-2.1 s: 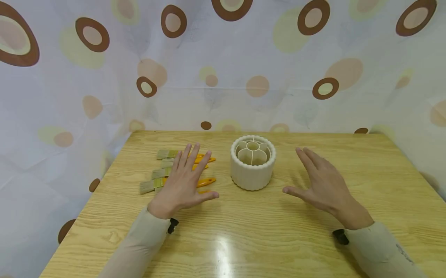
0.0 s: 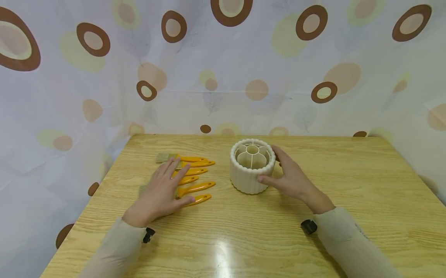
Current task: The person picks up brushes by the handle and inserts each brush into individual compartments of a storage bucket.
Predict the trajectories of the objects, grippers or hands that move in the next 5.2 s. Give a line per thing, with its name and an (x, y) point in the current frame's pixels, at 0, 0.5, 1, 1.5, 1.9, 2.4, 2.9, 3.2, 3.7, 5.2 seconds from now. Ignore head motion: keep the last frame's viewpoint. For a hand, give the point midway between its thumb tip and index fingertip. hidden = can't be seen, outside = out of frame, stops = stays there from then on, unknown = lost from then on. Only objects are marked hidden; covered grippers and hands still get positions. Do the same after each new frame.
orange-handled paintbrush: (183, 159) (183, 159) (183, 159) (183, 159) (183, 159) (183, 159) (184, 158) (184, 159) (185, 156) (193, 159)
left hand: (199, 179) (194, 179) (188, 173) (184, 165) (182, 160) (186, 157) (186, 156) (186, 157) (187, 156) (196, 154)

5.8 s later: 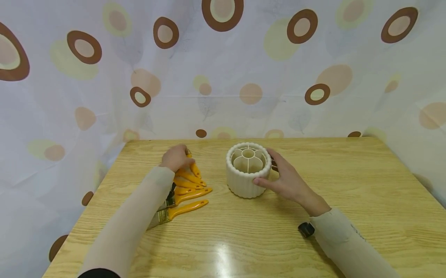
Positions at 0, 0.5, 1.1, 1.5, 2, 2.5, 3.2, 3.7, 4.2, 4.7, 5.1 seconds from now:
orange-handled paintbrush: (192, 162) (196, 162) (199, 161) (204, 160) (208, 156) (210, 155) (211, 148) (211, 147) (213, 146) (218, 141) (225, 136)
left hand: (198, 156) (204, 156) (208, 157) (214, 155) (218, 155) (219, 154) (222, 148) (223, 144) (225, 143) (230, 137) (238, 132)

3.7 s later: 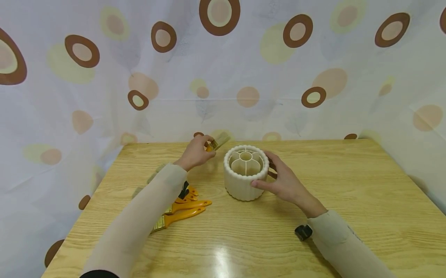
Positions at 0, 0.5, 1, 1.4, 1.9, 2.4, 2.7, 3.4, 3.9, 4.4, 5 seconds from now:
orange-handled paintbrush: (209, 149) (211, 149) (216, 144) (223, 139) (232, 135) (235, 132) (237, 131) (236, 140) (235, 146) (235, 151) (234, 154)
left hand: (221, 146) (223, 145) (228, 139) (236, 134) (245, 128) (246, 124) (248, 124) (244, 134) (244, 140) (242, 146) (241, 151)

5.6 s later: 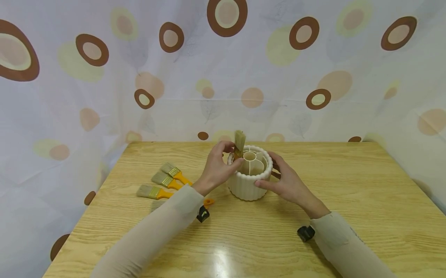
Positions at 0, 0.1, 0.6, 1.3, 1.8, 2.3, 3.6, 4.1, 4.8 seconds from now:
left hand: (244, 153) (244, 153) (240, 152) (232, 155) (224, 158) (214, 162) (199, 191) (194, 203) (191, 215)

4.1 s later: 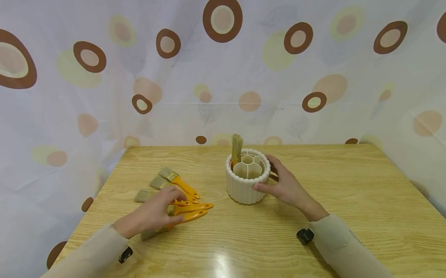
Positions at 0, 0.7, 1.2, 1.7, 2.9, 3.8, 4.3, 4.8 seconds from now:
orange-handled paintbrush: (174, 222) (174, 222) (174, 221) (178, 224) (182, 238) (191, 240) (201, 239) (208, 237)
left hand: (193, 207) (189, 219) (190, 219) (193, 217) (201, 228) (204, 232) (210, 235) (218, 235)

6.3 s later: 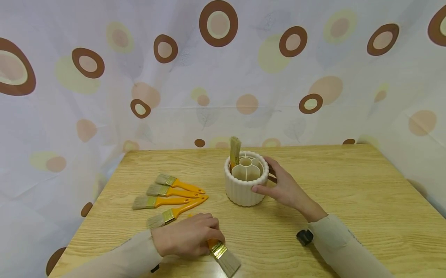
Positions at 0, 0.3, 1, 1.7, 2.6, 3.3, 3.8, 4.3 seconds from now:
orange-handled paintbrush: (213, 243) (213, 244) (214, 243) (223, 214) (234, 164) (241, 157) (241, 163) (238, 167)
left hand: (222, 241) (225, 244) (226, 242) (244, 212) (244, 159) (248, 150) (247, 155) (245, 162)

